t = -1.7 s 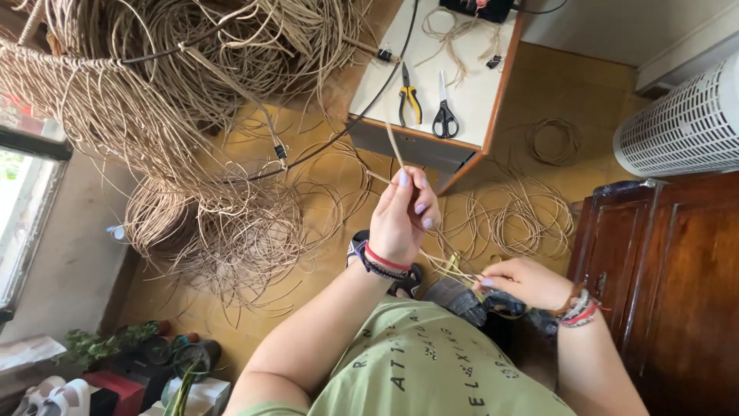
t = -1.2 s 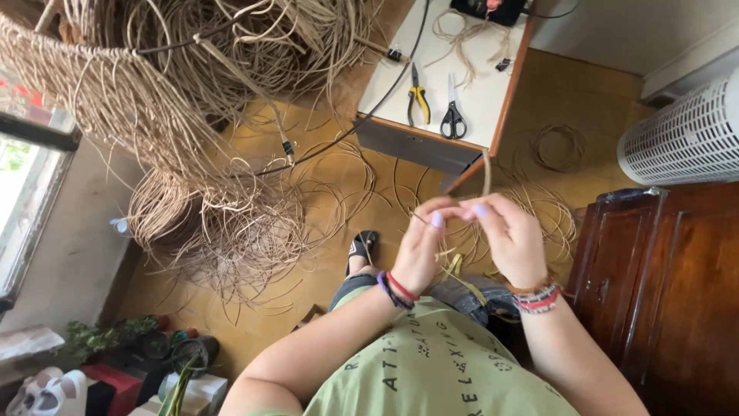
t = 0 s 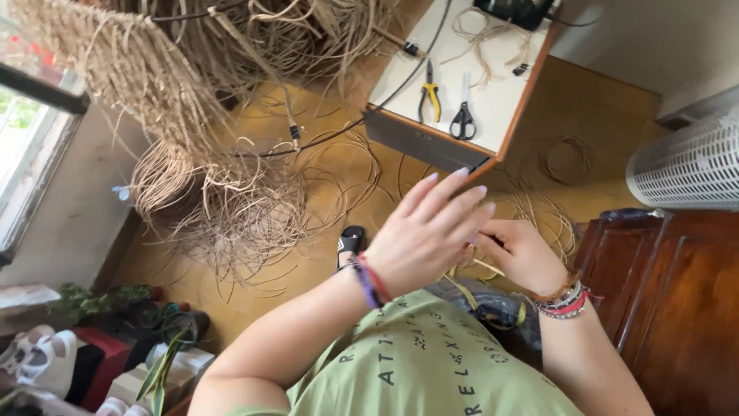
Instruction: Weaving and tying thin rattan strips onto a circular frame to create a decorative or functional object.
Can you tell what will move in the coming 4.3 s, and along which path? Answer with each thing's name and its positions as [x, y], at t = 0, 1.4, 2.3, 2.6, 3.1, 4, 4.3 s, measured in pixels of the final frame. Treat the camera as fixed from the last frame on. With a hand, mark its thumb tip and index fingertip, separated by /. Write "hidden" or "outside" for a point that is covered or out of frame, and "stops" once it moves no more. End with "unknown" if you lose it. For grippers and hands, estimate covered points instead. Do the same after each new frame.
long thin rattan strip: [480, 257] [284, 177] [240, 145] [230, 137] [226, 135] [220, 147] [219, 139]
left hand: [468, 246]/[486, 209] [282, 188]/[276, 175] [197, 162]/[215, 137] [174, 145]/[188, 134] [164, 148]/[170, 137] [187, 160]/[198, 157] [219, 159]/[230, 136]
right hand: [471, 236]/[471, 246] [294, 179]/[300, 192] [260, 149]/[265, 158] [268, 143]/[271, 149] [257, 135]/[262, 141] [241, 147]/[245, 156] [216, 145]/[219, 149]

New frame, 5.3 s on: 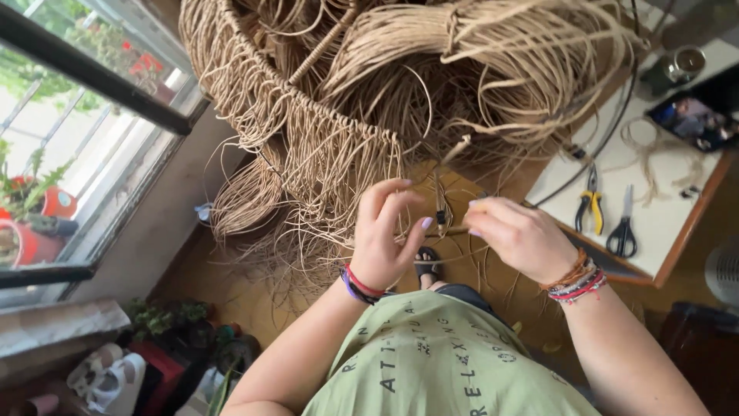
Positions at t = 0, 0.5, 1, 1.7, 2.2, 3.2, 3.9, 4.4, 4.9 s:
long thin rattan strip: [457, 230] [430, 140] [442, 154] [462, 147] [462, 174] [464, 183] [457, 185] [455, 185] [452, 178]
left hand: [427, 217]/[421, 198] [436, 166]/[437, 143] [441, 162]/[434, 158] [459, 136]/[449, 128] [462, 187]/[461, 182] [467, 195]/[462, 201] [444, 226]/[440, 227] [436, 220]/[429, 222] [459, 197]/[465, 193]
right hand: [472, 225]/[468, 224] [444, 137]/[449, 136] [459, 160]/[455, 113] [469, 167]/[475, 146] [473, 178]/[460, 181] [474, 174]/[469, 175] [469, 174]/[462, 179] [470, 177]/[459, 181] [464, 177]/[455, 181]

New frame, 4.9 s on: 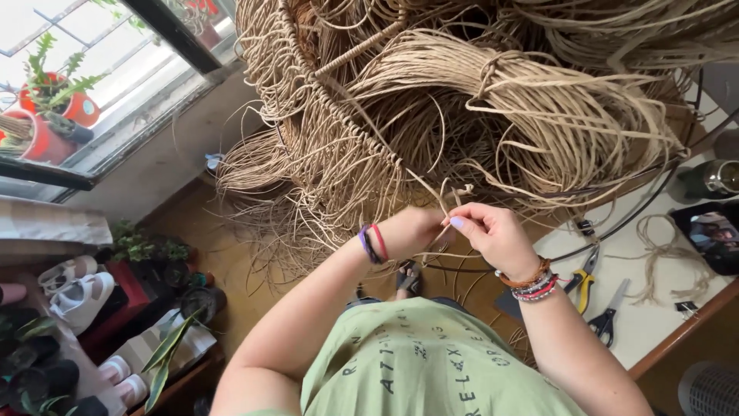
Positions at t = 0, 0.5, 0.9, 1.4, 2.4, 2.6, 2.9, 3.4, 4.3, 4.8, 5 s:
long thin rattan strip: [445, 214] [447, 220] [448, 205] [444, 216] [442, 223] [440, 213] [436, 212] [444, 183] [431, 209] [434, 211] [439, 207]
left hand: [447, 235]/[455, 231] [427, 253]/[425, 252] [456, 226]/[457, 226] [405, 250]/[402, 255] [395, 270]/[390, 269] [434, 232]/[439, 201] [433, 200]/[440, 197] [450, 116]/[447, 121] [435, 213]/[430, 211] [426, 187]/[440, 181] [432, 182]/[444, 206]
right hand: [454, 219]/[444, 219] [460, 219]/[450, 219] [459, 220]/[448, 217] [457, 219]/[447, 216] [459, 210]/[449, 209] [454, 212]/[446, 210] [445, 219]/[436, 209] [453, 225]/[439, 221] [438, 224]/[416, 221] [411, 250]/[415, 262] [453, 211]/[464, 188]

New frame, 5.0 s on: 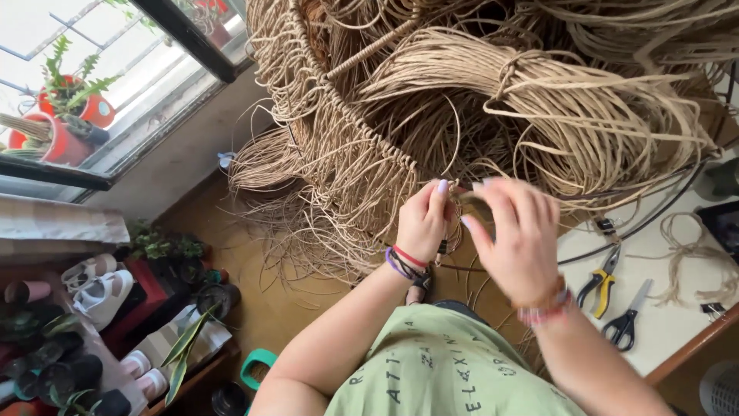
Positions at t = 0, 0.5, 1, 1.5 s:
long thin rattan strip: [450, 208] [445, 194] [413, 188] [411, 209]
left hand: [443, 182]/[455, 206] [442, 197]/[442, 180] [413, 190]/[424, 196] [322, 219]/[300, 231]
right hand: [465, 212]/[476, 189] [471, 185]/[448, 172] [466, 188]/[427, 171] [389, 254]/[379, 226]

